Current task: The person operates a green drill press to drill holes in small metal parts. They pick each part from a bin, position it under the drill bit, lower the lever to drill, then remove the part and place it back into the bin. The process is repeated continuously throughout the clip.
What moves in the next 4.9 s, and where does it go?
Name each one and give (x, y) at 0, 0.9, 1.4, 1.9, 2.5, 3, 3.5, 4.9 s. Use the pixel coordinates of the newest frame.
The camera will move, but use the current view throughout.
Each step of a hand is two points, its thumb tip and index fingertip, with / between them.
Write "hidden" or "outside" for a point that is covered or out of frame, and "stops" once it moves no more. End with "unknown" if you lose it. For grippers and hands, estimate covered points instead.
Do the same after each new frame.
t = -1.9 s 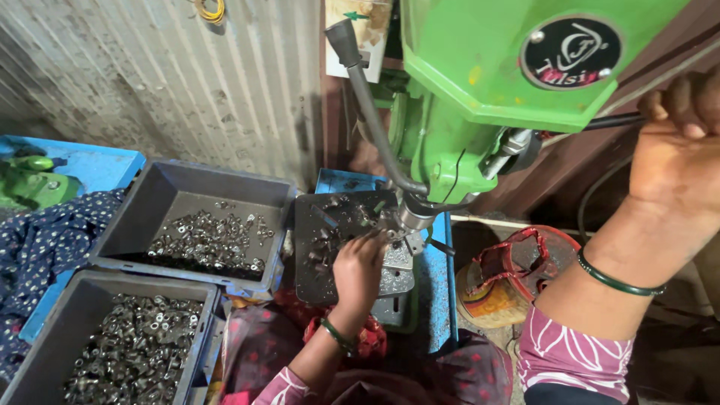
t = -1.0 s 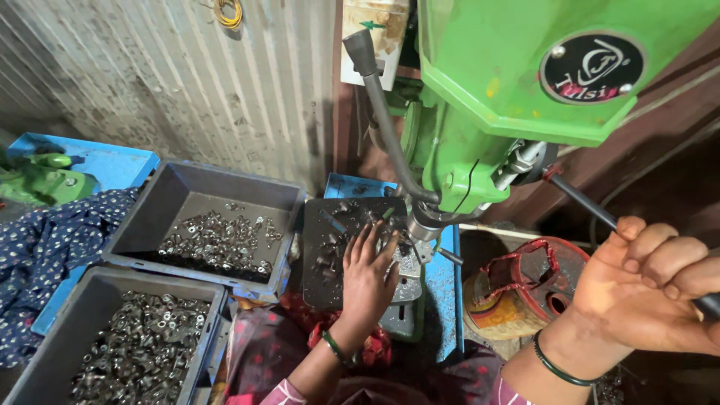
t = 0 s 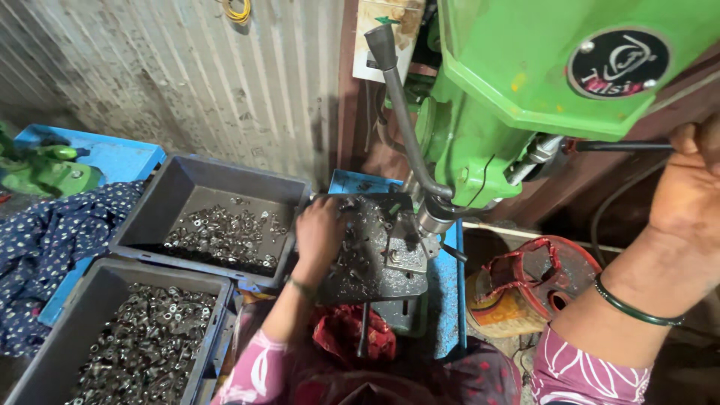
black drill press feed lever: (644, 145) (646, 149) (642, 155) (610, 212) (649, 147) (652, 127) (651, 127) (613, 209)
small metal part: hidden (406, 243) (408, 239) (413, 236) (392, 232) hidden hidden hidden
small metal part: hidden hidden hidden hidden hidden (385, 236) (396, 235) (410, 235)
left hand: (346, 214)/(334, 202) (409, 251)/(404, 241) (404, 250)/(400, 237) (411, 263)/(404, 228) (390, 233)/(383, 235) (384, 241)/(379, 235) (390, 241)/(392, 232) (408, 260)/(404, 235)
right hand: outside outside outside outside/(672, 291) outside outside outside outside/(678, 280)

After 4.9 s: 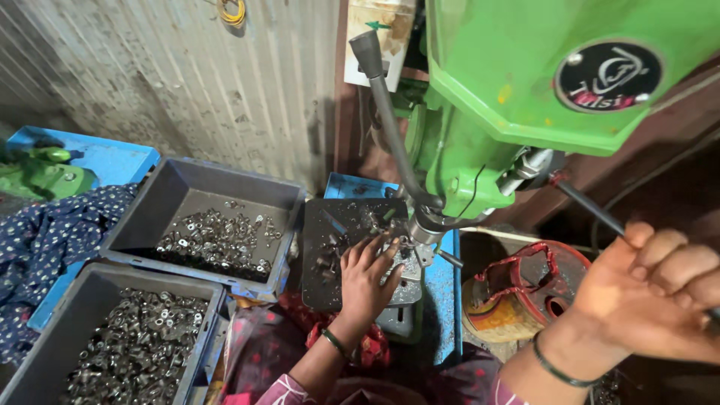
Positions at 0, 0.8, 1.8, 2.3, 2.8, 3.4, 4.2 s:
black drill press feed lever: (608, 218) (633, 158) (637, 139) (634, 143) (630, 144) (613, 192) (598, 215)
small metal part: hidden hidden hidden (377, 250) (397, 249) (404, 248) hidden
left hand: (400, 267)/(396, 242) (391, 239)/(389, 234) (371, 221)/(378, 219) (377, 261)/(372, 246) (386, 259)/(387, 245) (400, 267)/(395, 246) (364, 259)/(359, 243)
right hand: outside/(674, 293) outside/(712, 209) outside outside/(719, 178) outside outside/(696, 256) outside/(675, 284)

